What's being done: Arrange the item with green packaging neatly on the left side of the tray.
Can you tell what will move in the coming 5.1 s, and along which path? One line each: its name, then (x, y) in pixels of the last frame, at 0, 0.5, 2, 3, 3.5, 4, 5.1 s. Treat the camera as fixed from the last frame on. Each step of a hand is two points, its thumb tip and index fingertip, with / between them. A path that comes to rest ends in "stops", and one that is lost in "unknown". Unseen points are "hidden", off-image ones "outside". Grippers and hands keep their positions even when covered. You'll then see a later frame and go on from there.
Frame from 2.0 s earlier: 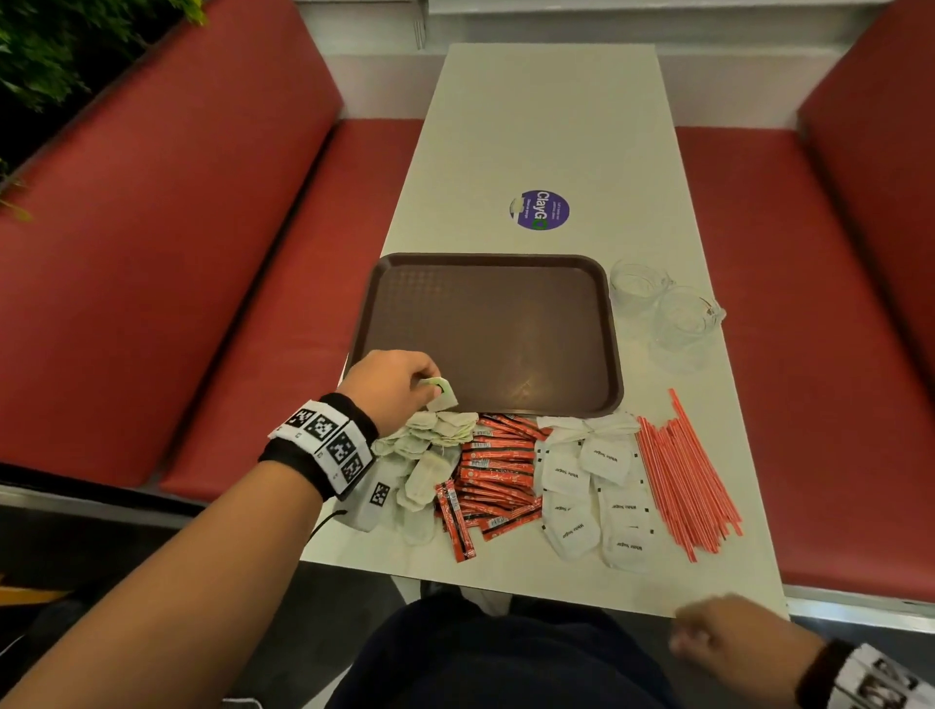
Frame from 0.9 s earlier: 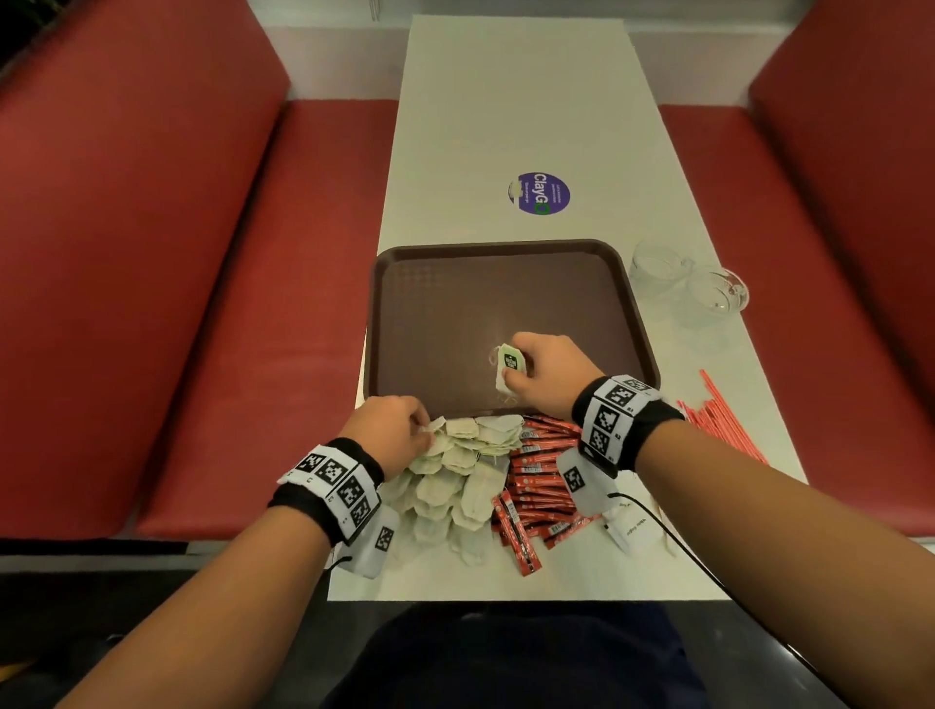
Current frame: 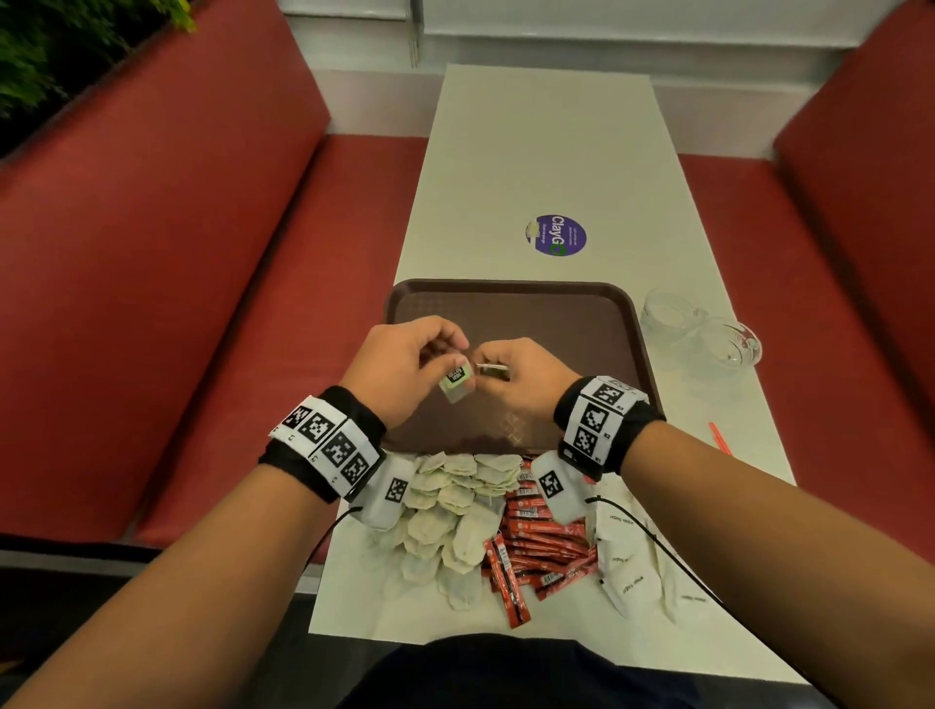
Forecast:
green-tagged tea bag: (494, 368) (492, 344) (519, 417) (456, 329) (407, 298) (414, 288) (399, 305)
green-tagged tea bag: (457, 382) (461, 346) (408, 297) (407, 291) hidden hidden hidden
left hand: (459, 358)/(466, 349) (448, 345)/(460, 326) (407, 308)/(388, 294) (442, 334)/(441, 332) (398, 300)/(392, 298) (423, 298)/(404, 299) (408, 483)/(409, 482)
right hand: (467, 379)/(469, 382) (471, 349)/(474, 360) (512, 445)/(514, 437) (459, 367)/(467, 344) (512, 455)/(512, 448) (509, 455)/(510, 448) (428, 474)/(414, 450)

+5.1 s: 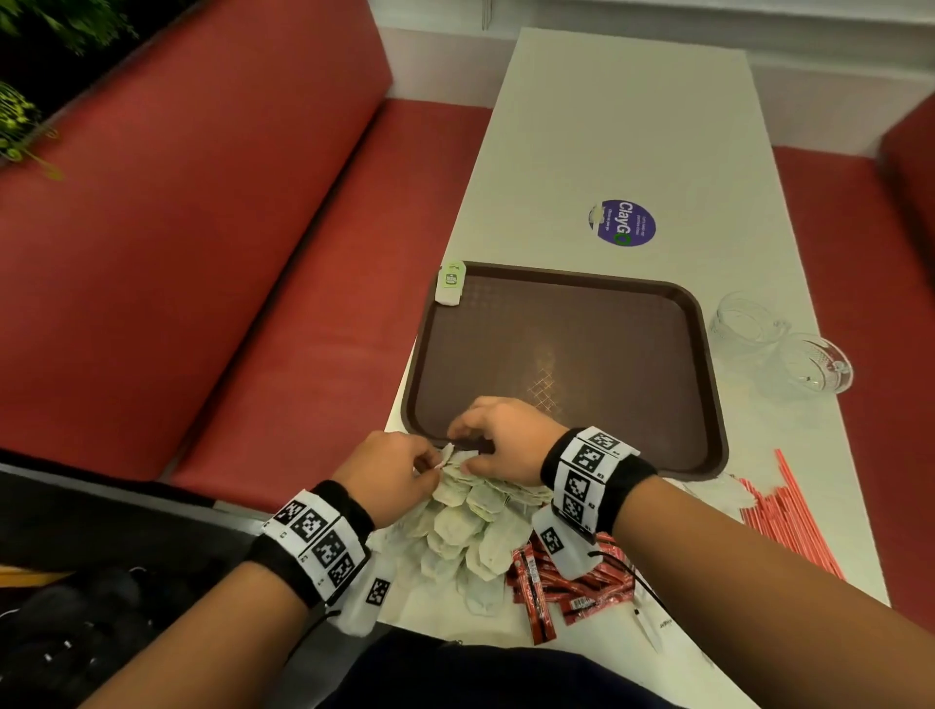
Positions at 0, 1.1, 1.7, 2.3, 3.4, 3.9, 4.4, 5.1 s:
green-tagged tea bag: (443, 456) (472, 387) (474, 370) (451, 282) hidden (454, 275) hidden hidden
green-tagged tea bag: hidden (502, 373) (509, 367) (522, 352) (518, 326) (505, 330) (446, 301) (452, 311)
left hand: (439, 471)/(440, 470) (457, 368)/(480, 373) (479, 360)/(471, 356) (445, 286)/(439, 282) (526, 279)/(516, 290) (501, 333)/(503, 325) (446, 292)/(440, 286) (466, 300)/(447, 286)
right hand: (462, 465)/(449, 437) (481, 379)/(485, 393) (480, 384)/(487, 379) (513, 360)/(522, 353) (511, 325)/(517, 331) (493, 341)/(504, 340) (477, 479)/(465, 454) (476, 466)/(475, 449)

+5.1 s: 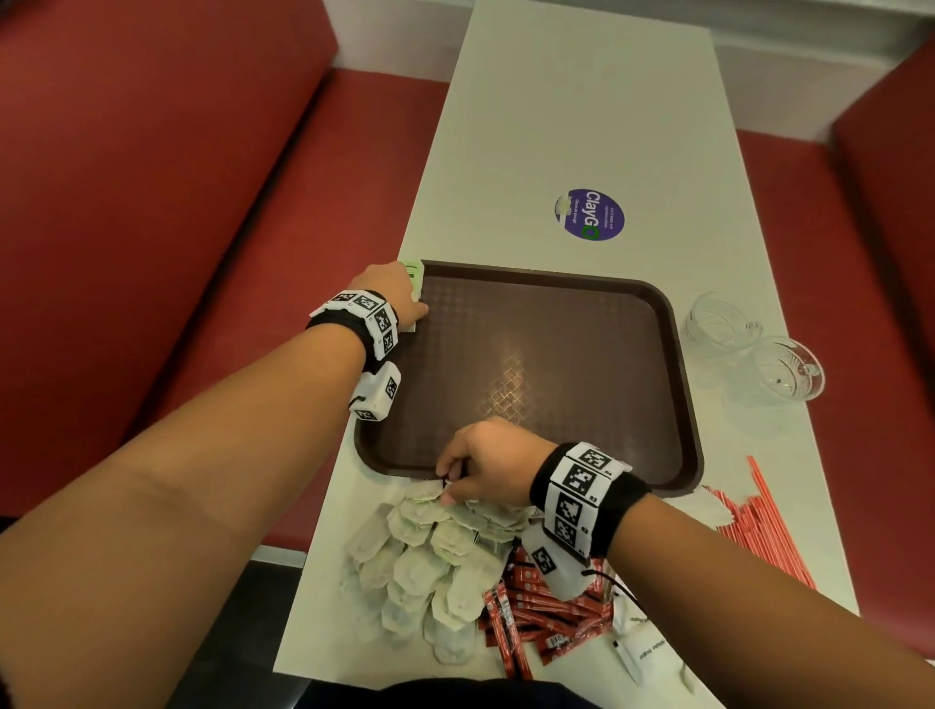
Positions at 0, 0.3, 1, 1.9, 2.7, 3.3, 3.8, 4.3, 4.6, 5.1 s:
green-tagged tea bag: hidden hidden (428, 477) (421, 450) (418, 363) (403, 318) (407, 324) (398, 314) (398, 314) hidden
green-tagged tea bag: hidden hidden hidden (472, 472) (478, 404) (474, 410) (467, 390) (466, 378) (458, 376) (401, 336)
left hand: (425, 305)/(403, 289) (447, 368)/(434, 367) (425, 464)/(430, 467) (416, 431)/(429, 432) (412, 364)/(410, 360) (403, 317)/(384, 301) (426, 322)/(392, 306) (465, 391)/(459, 377) (459, 393)/(435, 390) (400, 344)/(378, 330)
right hand: (440, 499)/(439, 477) (461, 484)/(458, 478) (465, 468)/(461, 480) (469, 414)/(473, 419) (455, 398)/(446, 389) (471, 391)/(472, 392) (463, 379)/(468, 395) (465, 363)/(483, 396) (458, 387)/(462, 393) (502, 476)/(511, 475)

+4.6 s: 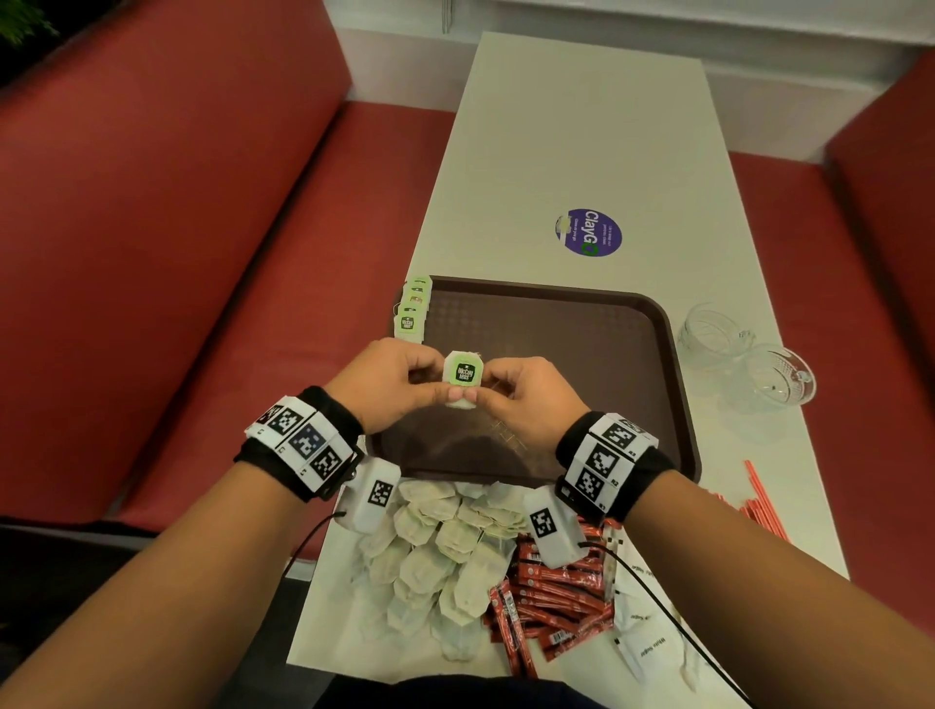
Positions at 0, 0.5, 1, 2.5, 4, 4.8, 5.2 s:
green-tagged tea bag: (463, 376) (410, 343) (411, 339) (410, 347) hidden hidden hidden
green-tagged tea bag: hidden hidden hidden (516, 441) (512, 421) (495, 401) (482, 393)
left hand: (465, 395)/(443, 393) (409, 353)/(389, 339) (403, 338)/(386, 317) (406, 480)/(422, 476) (388, 353)/(385, 358) (443, 327)/(426, 329) (466, 383)/(463, 379)
right hand: (463, 390)/(467, 396) (505, 476)/(514, 475) (537, 520)/(506, 501) (498, 449)/(504, 445) (492, 412)/(506, 423) (483, 401)/(483, 402) (467, 401)/(476, 395)

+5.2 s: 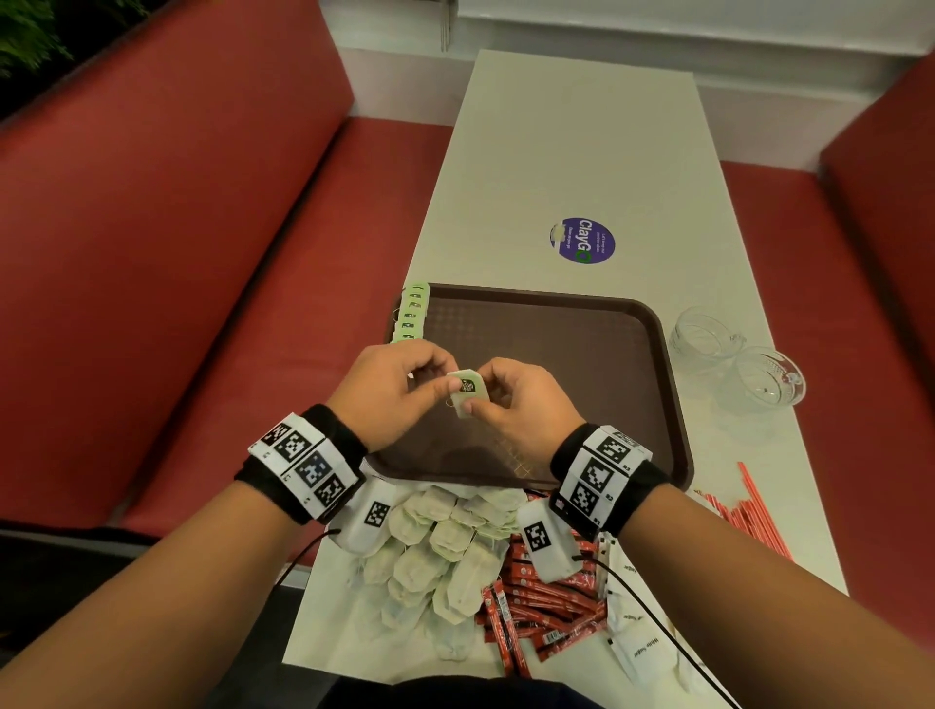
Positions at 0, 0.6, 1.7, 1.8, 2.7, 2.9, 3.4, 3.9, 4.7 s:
green-tagged tea bag: (467, 390) (393, 364) hidden hidden (400, 367) (400, 367) (400, 367) (400, 367) hidden
green-tagged tea bag: hidden hidden hidden hidden (482, 482) (474, 450) (443, 407) (452, 414) (393, 374)
green-tagged tea bag: hidden hidden hidden hidden (508, 480) (503, 457) (501, 426) (493, 417) (494, 415)
left hand: (458, 384)/(455, 381) (387, 355)/(390, 351) (432, 352)/(418, 343) (443, 367)/(435, 360) (479, 462)/(480, 467) (467, 434)/(468, 439) (430, 389)/(436, 396) (441, 400)/(444, 403) (389, 373)/(384, 359)
right hand: (460, 403)/(468, 396) (510, 499)/(498, 474) (505, 508)/(490, 494) (511, 514)/(489, 494) (505, 478)/(506, 480) (497, 455)/(511, 465) (494, 440)/(492, 431) (459, 427)/(458, 414) (491, 421)/(501, 422)

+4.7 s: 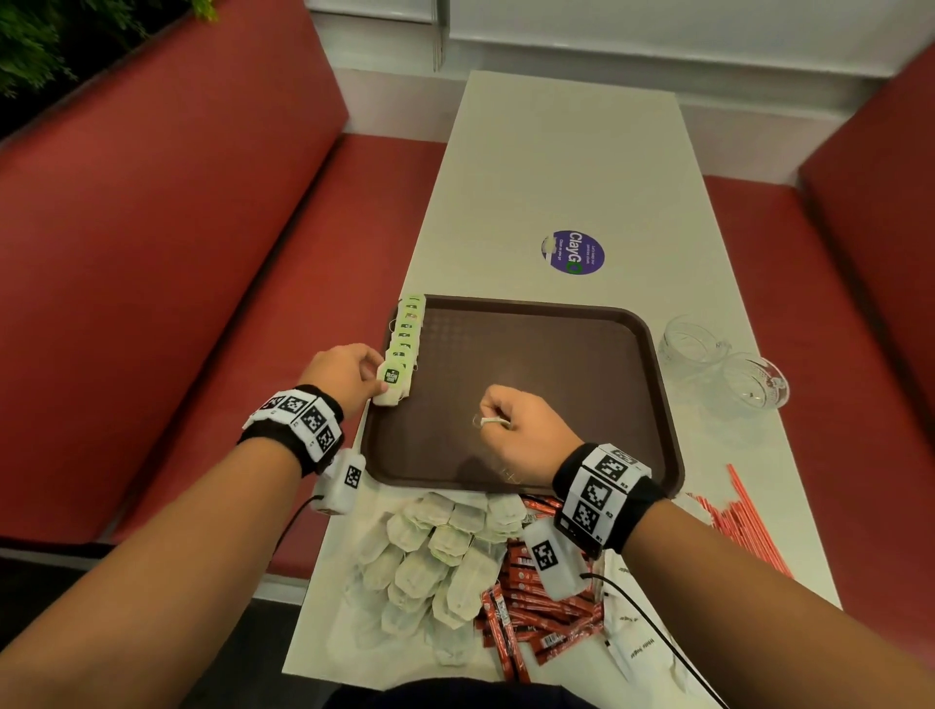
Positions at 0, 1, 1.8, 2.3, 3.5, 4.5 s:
green-tagged tea bag: (491, 421) (467, 422) (445, 389) (395, 400) stops
green-tagged tea bag: hidden hidden hidden hidden (458, 515) (453, 455)
green-tagged tea bag: hidden hidden hidden hidden (487, 498) (489, 447)
left hand: (387, 383)/(382, 369) (418, 372)/(394, 364) (435, 386)/(441, 383) (390, 386)/(386, 381) (455, 518)/(456, 498) (454, 457)/(458, 448)
right hand: (488, 427)/(497, 428) (465, 422)/(461, 417) (461, 451)/(470, 402) (512, 528)/(497, 499) (500, 490)/(495, 494) (450, 458)/(459, 459)

